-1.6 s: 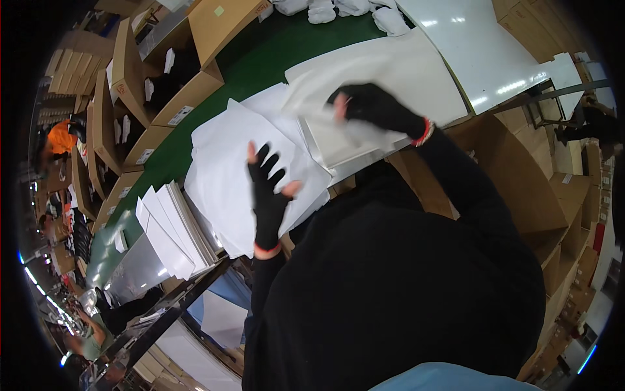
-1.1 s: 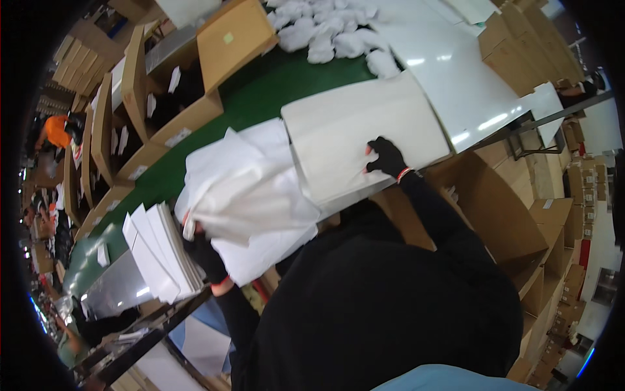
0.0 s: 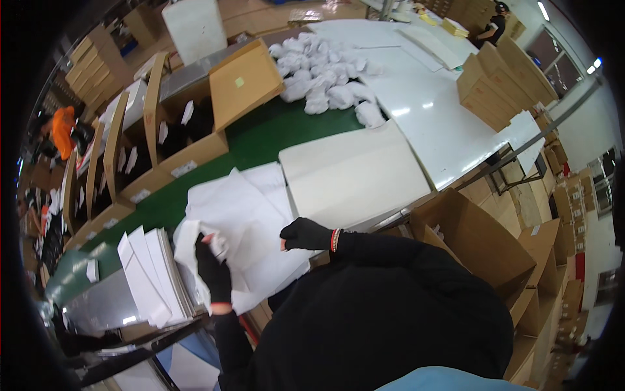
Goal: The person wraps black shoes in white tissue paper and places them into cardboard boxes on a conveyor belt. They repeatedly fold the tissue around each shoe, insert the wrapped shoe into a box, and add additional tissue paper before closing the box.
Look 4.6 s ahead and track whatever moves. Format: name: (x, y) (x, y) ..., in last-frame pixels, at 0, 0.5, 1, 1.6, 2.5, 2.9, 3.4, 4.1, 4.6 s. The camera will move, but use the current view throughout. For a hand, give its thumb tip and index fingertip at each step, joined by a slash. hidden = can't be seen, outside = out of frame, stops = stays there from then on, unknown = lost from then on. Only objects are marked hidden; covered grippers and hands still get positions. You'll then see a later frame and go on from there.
cream stuffing paper sheet: (203, 249) (219, 239) (249, 231) (254, 238) (259, 245) (265, 234) (262, 226) hidden hidden
white tissue wrapping sheet: (249, 235) (250, 239) (251, 242) (249, 241) (246, 239) (280, 244) (269, 251) (266, 262) (261, 255)
left hand: (221, 256)/(209, 237) (218, 247)/(206, 236) (247, 239)/(239, 229) (264, 247)/(264, 236) (285, 258)/(275, 243) (275, 240)/(269, 246) (270, 238)/(267, 237) (266, 248)/(256, 241) (283, 260)/(263, 241)
right hand: (285, 247)/(285, 245) (290, 252)/(287, 243) (303, 233)/(308, 218) (309, 244)/(302, 235) (297, 228)/(296, 221) (304, 218)/(304, 209) (283, 254)/(259, 233) (283, 245)/(265, 232) (284, 254)/(254, 231)

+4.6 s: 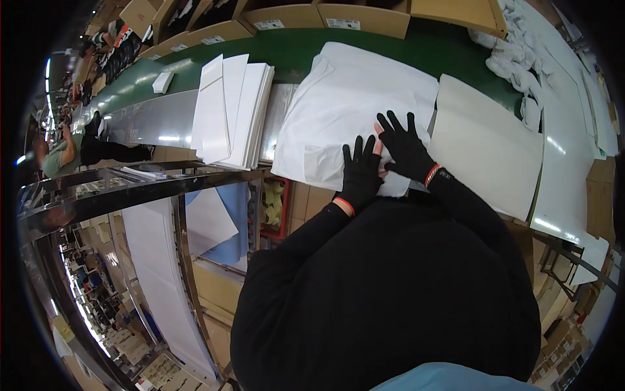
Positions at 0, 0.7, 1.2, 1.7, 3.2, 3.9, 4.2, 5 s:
white tissue wrapping sheet: (366, 152) (379, 115) (415, 111) (420, 141) (405, 134) (411, 152) (430, 155) (499, 217)
left hand: (384, 172)/(381, 141) (364, 117)/(357, 109) (397, 122)/(384, 96) (436, 166)/(415, 92) (392, 123)/(386, 109) (394, 113)/(399, 137) (417, 115)/(435, 127) (417, 131)/(419, 121)
right hand: (387, 166)/(378, 126) (392, 148)/(396, 133) (411, 132)/(404, 118) (420, 171)/(419, 144) (446, 138)/(442, 118) (425, 166)/(421, 142) (472, 128)/(431, 106) (489, 224)/(499, 211)

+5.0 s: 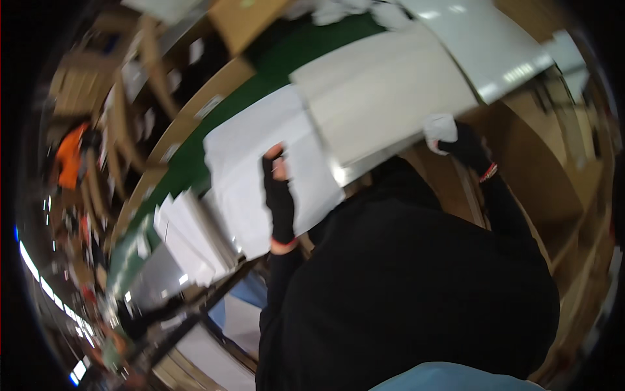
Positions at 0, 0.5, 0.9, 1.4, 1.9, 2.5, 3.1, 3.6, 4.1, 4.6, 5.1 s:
cream stuffing paper sheet: (381, 93) (381, 93) (358, 99) (309, 128) (324, 157) (260, 159) (245, 200) (261, 194) (247, 187) (280, 163) (288, 165)
cream stuffing paper sheet: hidden hidden hidden (409, 67) (409, 67) (363, 88) (379, 83) stops
white tissue wrapping sheet: (269, 166) (269, 166) (269, 166) (269, 166) (269, 166) (269, 166) (269, 166) (269, 166) (283, 172) (281, 175) (280, 178)
left hand: (280, 160)/(282, 146) (301, 155)/(310, 157) (346, 164)/(299, 132) (250, 173)/(247, 168) (318, 154)/(311, 144) (262, 169)/(259, 169) (234, 188)/(195, 187) (269, 182)/(243, 178) (251, 187)/(230, 186) (277, 169)/(253, 156) (292, 174)/(286, 162)
right hand: (439, 146)/(439, 124) (398, 108)/(404, 92) (364, 129)/(362, 121) (396, 100)/(393, 84) (324, 148)/(313, 139) (374, 73)/(371, 70) (293, 164)/(280, 152) (319, 185)/(311, 176) (336, 127)/(340, 112) (328, 133)/(337, 122) (323, 135)/(329, 138)

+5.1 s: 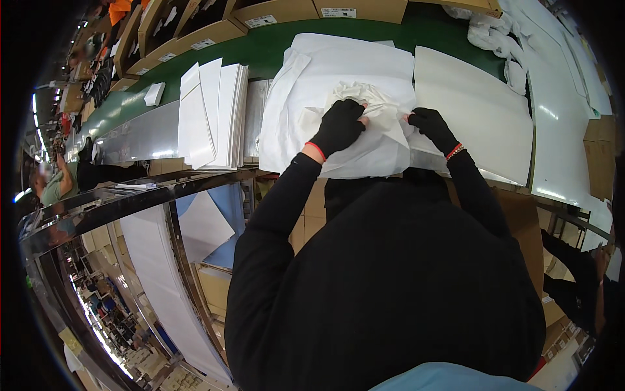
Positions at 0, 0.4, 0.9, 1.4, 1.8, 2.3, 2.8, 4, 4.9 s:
white tissue wrapping sheet: (344, 117) (345, 116) (363, 138) (359, 133) (342, 113) (339, 102) (351, 85) (389, 96) (402, 79)
left hand: (362, 122)/(363, 108) (361, 115)/(358, 104) (359, 126)/(349, 125) (362, 139)/(361, 108) (338, 106)/(335, 96) (341, 121)/(332, 95) (338, 90)/(344, 93) (391, 90)/(375, 63) (401, 97)/(386, 54)
right hand: (410, 113)/(411, 119) (403, 134)/(394, 133) (427, 118)/(424, 112) (375, 133)/(367, 109) (371, 117)/(355, 91) (357, 113)/(340, 87) (354, 89)/(353, 90) (414, 144)/(409, 120) (416, 100)/(416, 58)

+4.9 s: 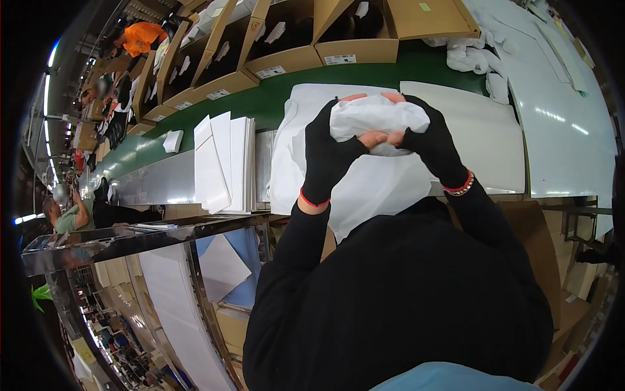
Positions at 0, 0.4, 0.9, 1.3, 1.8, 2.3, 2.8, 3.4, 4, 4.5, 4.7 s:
white tissue wrapping sheet: (379, 119) (380, 126) (400, 149) (407, 156) (405, 141) (462, 194) hidden hidden hidden hidden hidden
small folded white paper packet: (173, 141) (173, 141) (173, 141) (173, 141) (173, 141) (173, 141) (173, 141) (173, 141) (187, 143) (202, 141) (196, 148)
left hand: (379, 135)/(363, 101) (351, 119)/(355, 122) (382, 116)/(390, 128) (387, 127)/(412, 125) (396, 132)/(392, 119) (367, 173)/(360, 159) (348, 163)/(336, 139) (269, 113)/(257, 108) (177, 142)/(172, 150) (184, 136)/(183, 141) (172, 146)/(182, 144)
right hand: (392, 135)/(390, 98) (387, 139)/(389, 112) (427, 107)/(391, 113) (459, 174)/(442, 86) (378, 172)/(390, 113) (459, 195)/(461, 191) (503, 185)/(532, 183) (373, 169)/(382, 120) (372, 184)/(374, 128) (395, 154)/(402, 144) unknown

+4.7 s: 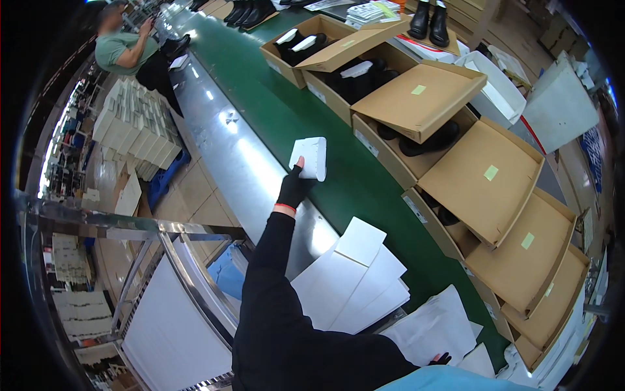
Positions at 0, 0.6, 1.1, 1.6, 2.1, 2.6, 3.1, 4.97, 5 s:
small folded white paper packet: (309, 158) (223, 59) stops
white cardboard insert strip: (340, 269) (340, 269) (340, 269) (340, 269) (340, 269) (340, 269) (340, 269) (407, 325) (408, 326)
left hand: (299, 159)/(309, 162) (206, 81)/(227, 80) (246, 91)/(265, 98) (252, 89)/(262, 90) (381, 169)/(390, 175) (407, 347)/(403, 337) (378, 311)/(381, 302) (383, 352)/(393, 333) (383, 352)/(393, 333)

